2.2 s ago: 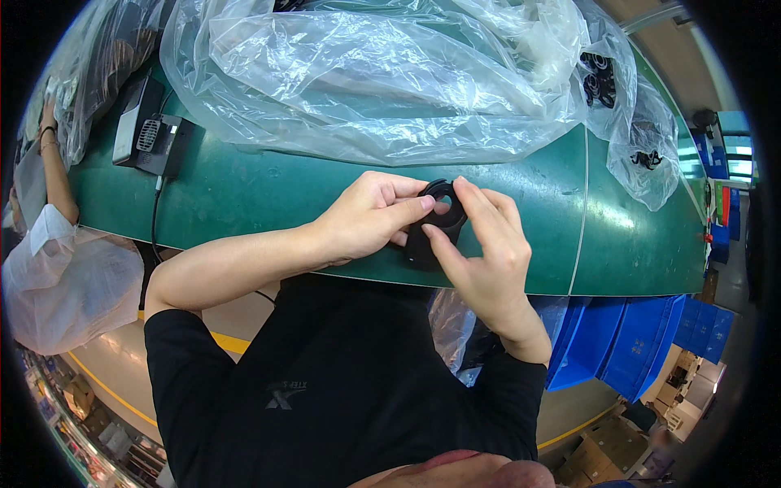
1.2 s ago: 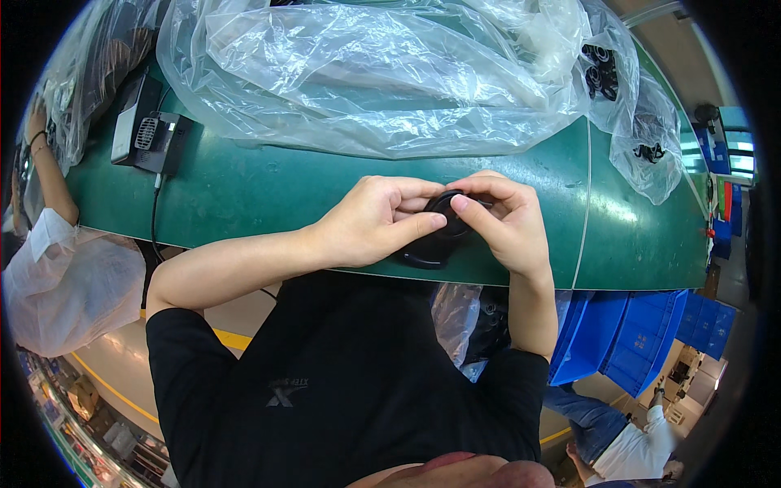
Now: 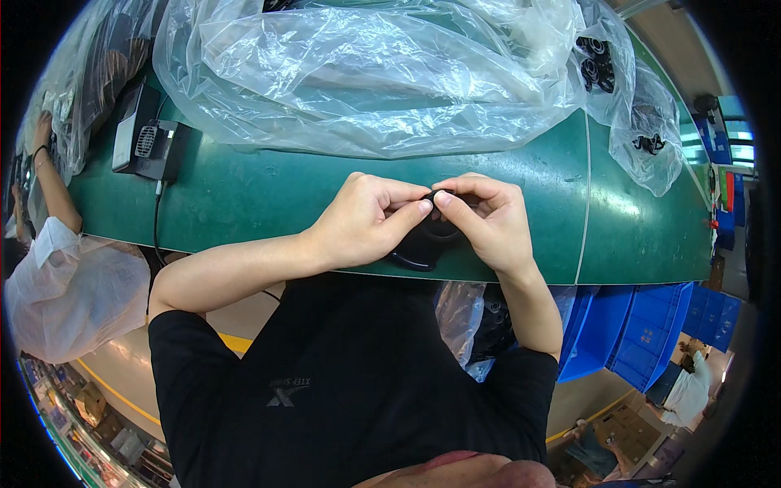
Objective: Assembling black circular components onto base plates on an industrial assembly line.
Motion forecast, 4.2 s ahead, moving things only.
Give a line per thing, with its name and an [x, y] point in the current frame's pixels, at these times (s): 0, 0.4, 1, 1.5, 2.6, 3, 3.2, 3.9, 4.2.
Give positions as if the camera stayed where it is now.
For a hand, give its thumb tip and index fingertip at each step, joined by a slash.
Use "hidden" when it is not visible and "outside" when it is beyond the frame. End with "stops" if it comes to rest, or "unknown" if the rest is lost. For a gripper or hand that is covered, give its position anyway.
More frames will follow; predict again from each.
black base plate with round hole: [426, 240] [425, 240] [425, 243] [434, 223] [437, 225] [434, 223] [434, 218] [444, 227] [445, 232]
black plastic ring: [441, 215] [441, 213] [440, 217] [444, 187] [447, 205] [443, 195] [441, 188] [451, 215] [452, 221]
left hand: [424, 205]/[433, 204] [423, 205]/[433, 204] [424, 206]/[430, 209] [434, 206]/[441, 181] [429, 226]/[441, 201] [429, 219]/[441, 192] [428, 214]/[440, 186] [429, 231]/[446, 202] [430, 238]/[449, 206]
right hand: [442, 197]/[437, 188] [442, 198]/[435, 188] [444, 200]/[436, 192] [451, 212]/[470, 167] [450, 227]/[470, 209] [448, 221]/[475, 187] [451, 219]/[467, 194] [449, 238]/[457, 223] [463, 243]/[475, 229]

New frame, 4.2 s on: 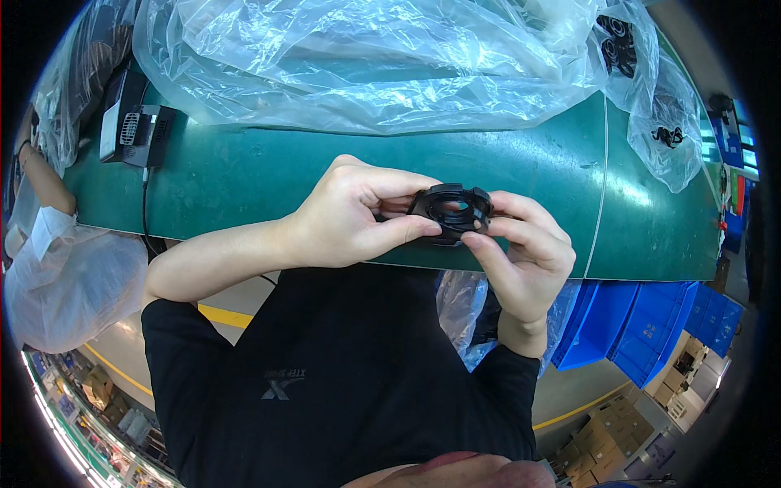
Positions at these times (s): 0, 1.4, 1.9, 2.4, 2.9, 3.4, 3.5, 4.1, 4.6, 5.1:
black base plate with round hole: [447, 220] [436, 225] [409, 220] [405, 226] [418, 237] [445, 206] [448, 207] [450, 221] [442, 233] [466, 336]
black plastic ring: [455, 207] [436, 195] [412, 192] [409, 192] [425, 211] [452, 180] [453, 181] [456, 195] [446, 209] hidden
left hand: [429, 225]/[451, 190] [428, 229]/[455, 165] [422, 196]/[431, 178] [419, 190]/[429, 185] [428, 183]/[450, 182] [432, 192]/[454, 183] [433, 194]/[455, 183] [436, 198]/[455, 200] [433, 193]/[443, 203] [406, 168]/[429, 165]
right hand: [466, 232]/[480, 218] [465, 200]/[475, 192] [438, 202]/[449, 187] [435, 197]/[435, 188] [451, 192]/[447, 189] [456, 197]/[464, 167] [464, 194]/[475, 162] [481, 182]/[473, 162] [468, 200]/[456, 184] [481, 317]/[475, 302]

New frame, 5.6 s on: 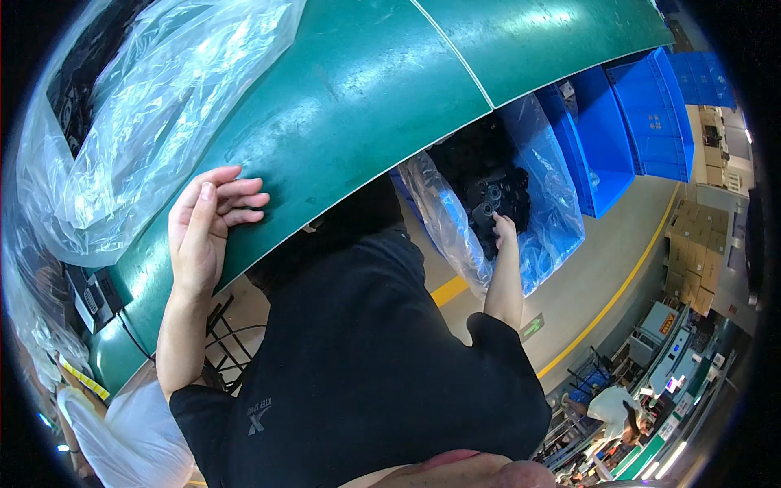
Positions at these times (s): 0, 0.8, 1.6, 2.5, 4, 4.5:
black base plate with round hole: hidden hidden hidden [174, 179] [228, 187] [249, 197]
left hand: [205, 182]/[237, 167] [239, 197]/[247, 170] [243, 200]/[241, 173] [148, 175]/[161, 152] [207, 170]/[225, 148] [222, 189]/[238, 163]
right hand: [494, 210]/[498, 211] [336, 36]/[316, 27] outside [244, 143]/[231, 133] [242, 177]/[210, 160] [291, 59]/[290, 57]

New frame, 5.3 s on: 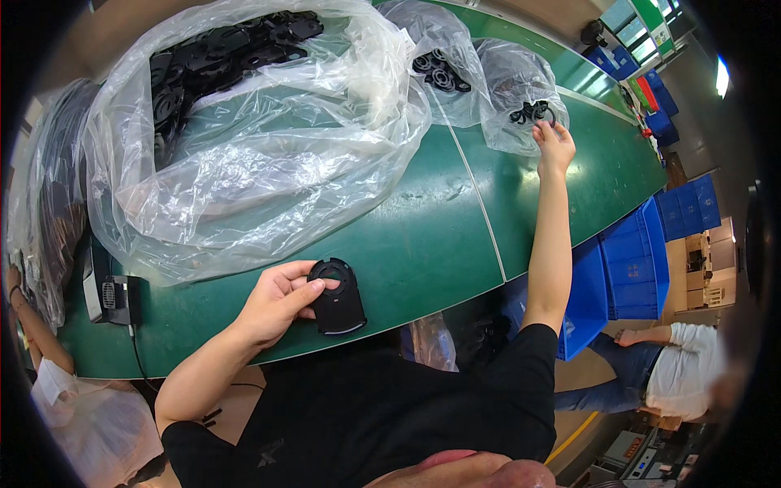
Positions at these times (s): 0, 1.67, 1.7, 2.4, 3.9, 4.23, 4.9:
black plastic ring: hidden [375, 262] [371, 262] [335, 270] [334, 267] [328, 265] [326, 262]
right hand: [547, 120]/[548, 120] [376, 281]/[379, 231] [373, 282]/[377, 230] [342, 289]/[335, 241] [350, 281]/[344, 240] [343, 279]/[342, 250] [339, 277]/[346, 253]

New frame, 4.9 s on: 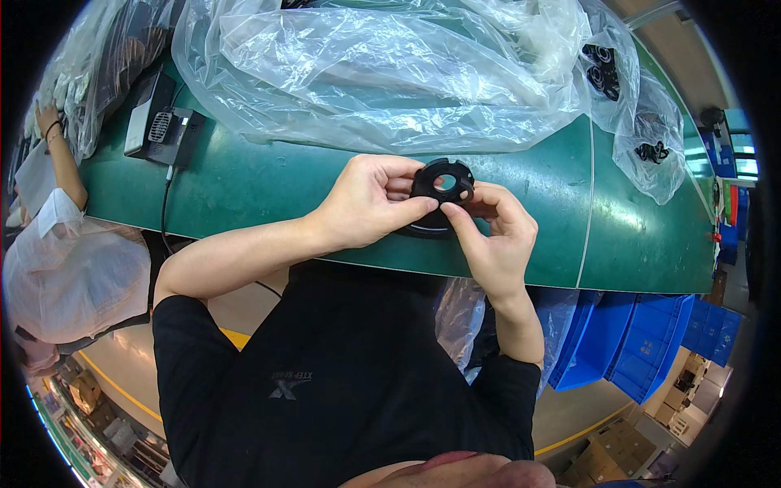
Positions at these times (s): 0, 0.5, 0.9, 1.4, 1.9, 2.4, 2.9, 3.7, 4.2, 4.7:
black base plate with round hole: [434, 209] [437, 210] [438, 212] [441, 219] [444, 221] [438, 215] [445, 221] [433, 216] [434, 217] [438, 228]
black plastic ring: [445, 183] [444, 180] [449, 190] [451, 198] [452, 203] [447, 195] [454, 204] [443, 197] [443, 198] [441, 205]
left hand: [434, 204]/[443, 181] [434, 203]/[445, 177] [433, 210]/[444, 183] [433, 215]/[446, 191] [431, 219]/[445, 194] [431, 211]/[443, 189] [432, 220]/[447, 193] [426, 215]/[438, 189] [429, 217]/[438, 190] [437, 227]/[453, 186]
right hand: [451, 205]/[471, 184] [454, 206]/[473, 173] [458, 211]/[469, 197] [451, 222]/[457, 209] [456, 223]/[472, 213] [449, 218]/[462, 208] [455, 229]/[467, 216] [445, 217]/[476, 190] [444, 219]/[448, 193] [469, 207]/[473, 188]

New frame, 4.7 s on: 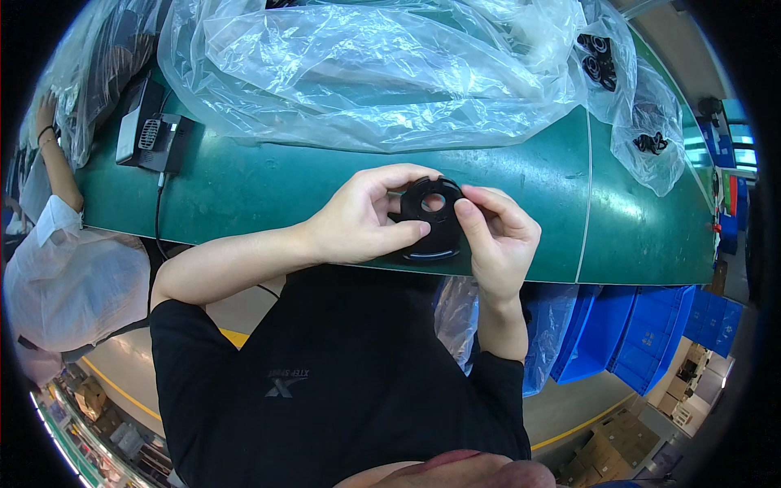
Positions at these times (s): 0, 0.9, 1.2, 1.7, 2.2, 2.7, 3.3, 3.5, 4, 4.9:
black base plate with round hole: [431, 224] [404, 238] [404, 236] [435, 215] [438, 211] [433, 231] [467, 334] [502, 307] hidden hidden
black plastic ring: [433, 201] [409, 204] [409, 202] [443, 193] [444, 187] [438, 208] hidden hidden hidden hidden
left hand: [429, 224]/[445, 181] [418, 203]/[423, 198] [416, 199]/[420, 196] [424, 200]/[441, 192] [425, 195]/[443, 191] [428, 196]/[437, 212] [416, 191]/[437, 190] [414, 190]/[431, 191] [406, 176]/[421, 176] [426, 221]/[441, 211]
right hand: [463, 202]/[467, 183] [428, 214]/[429, 199] [428, 209]/[427, 199] [458, 196]/[461, 179] [452, 199]/[457, 174] [459, 197]/[451, 183] [484, 315]/[481, 299] [515, 303]/[515, 296] [504, 326]/[503, 324] [490, 18]/[487, 5]

